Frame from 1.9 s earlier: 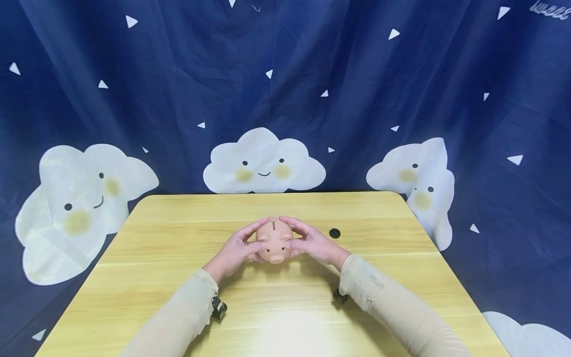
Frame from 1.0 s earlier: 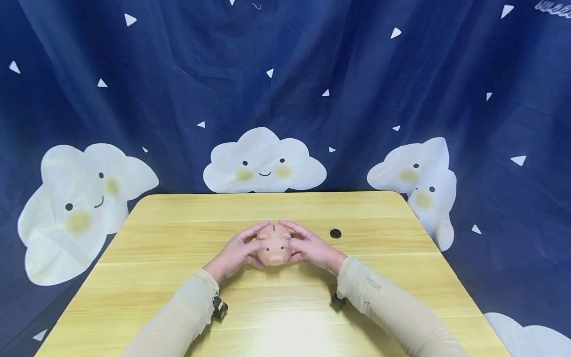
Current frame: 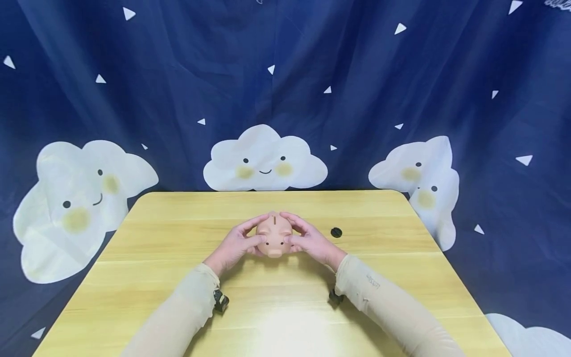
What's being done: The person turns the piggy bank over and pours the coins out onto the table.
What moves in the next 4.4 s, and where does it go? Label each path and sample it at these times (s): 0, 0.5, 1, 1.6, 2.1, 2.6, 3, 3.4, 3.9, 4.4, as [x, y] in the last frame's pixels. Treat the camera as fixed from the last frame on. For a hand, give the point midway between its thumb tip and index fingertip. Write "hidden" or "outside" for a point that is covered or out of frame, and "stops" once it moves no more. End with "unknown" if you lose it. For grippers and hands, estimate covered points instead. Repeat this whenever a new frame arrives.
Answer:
pink piggy bank: [274, 236] [274, 236] [274, 237] [274, 237] [275, 239] [275, 215] [278, 234] [276, 237] [275, 212] [275, 239]
left hand: [266, 227] [266, 228] [265, 229] [265, 228] [265, 227] [267, 212] [270, 226] [269, 228] [266, 210] [267, 231]
right hand: [280, 226] [280, 227] [280, 228] [280, 227] [282, 227] [283, 211] [286, 226] [283, 227] [283, 208] [281, 230]

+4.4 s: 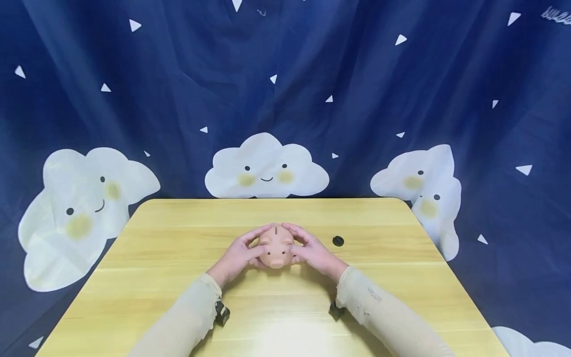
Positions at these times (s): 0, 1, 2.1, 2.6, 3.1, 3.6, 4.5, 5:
pink piggy bank: [277, 247] [279, 217] [276, 231] [278, 245] [277, 247] [277, 242] [278, 246] [281, 229]
left hand: [268, 239] [270, 217] [269, 222] [269, 237] [269, 237] [267, 232] [268, 237] [271, 222]
right hand: [283, 238] [288, 216] [285, 221] [285, 236] [285, 236] [285, 230] [286, 236] [290, 221]

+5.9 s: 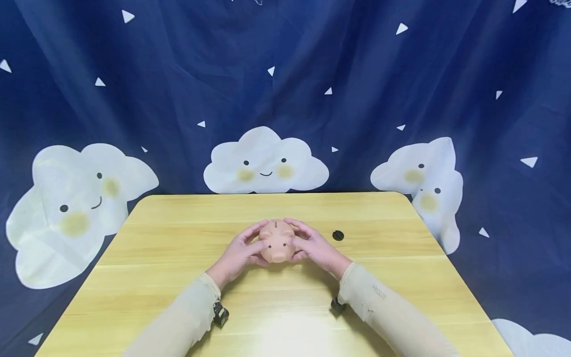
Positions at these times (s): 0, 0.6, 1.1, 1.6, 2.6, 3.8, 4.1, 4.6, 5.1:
pink piggy bank: [277, 241] [276, 231] [279, 238] [276, 241] [274, 241] [276, 209] [277, 236] stops
left hand: [266, 234] [265, 220] [269, 231] [266, 232] [264, 233] [266, 205] [267, 228] [266, 231] [267, 226]
right hand: [285, 231] [285, 218] [287, 228] [283, 230] [282, 230] [286, 204] [286, 226] stops

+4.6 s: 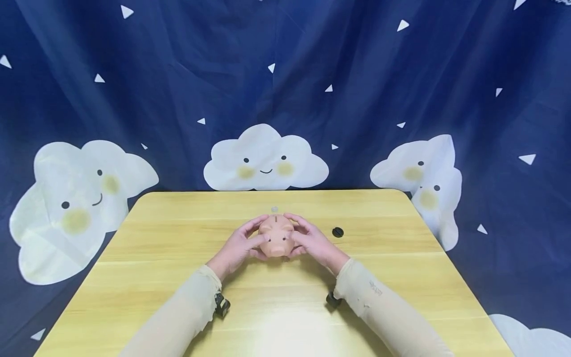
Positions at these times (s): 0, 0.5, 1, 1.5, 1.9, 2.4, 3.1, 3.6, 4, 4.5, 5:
pink piggy bank: [277, 236] [278, 236] [278, 237] [277, 238] [277, 240] [279, 228] [278, 237] [281, 212] [280, 239] [278, 238] [286, 207]
left hand: [266, 228] [267, 223] [268, 230] [266, 230] [266, 230] [269, 216] [268, 230] [269, 210] [268, 229] [267, 228] [275, 198]

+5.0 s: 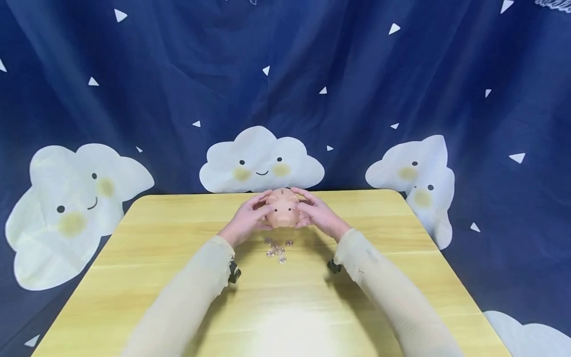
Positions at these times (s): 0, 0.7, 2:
pink piggy bank: [282, 208] [296, 213] [297, 216]
left hand: [271, 199] [286, 206] [276, 209]
right hand: [291, 199] [304, 203] [307, 209]

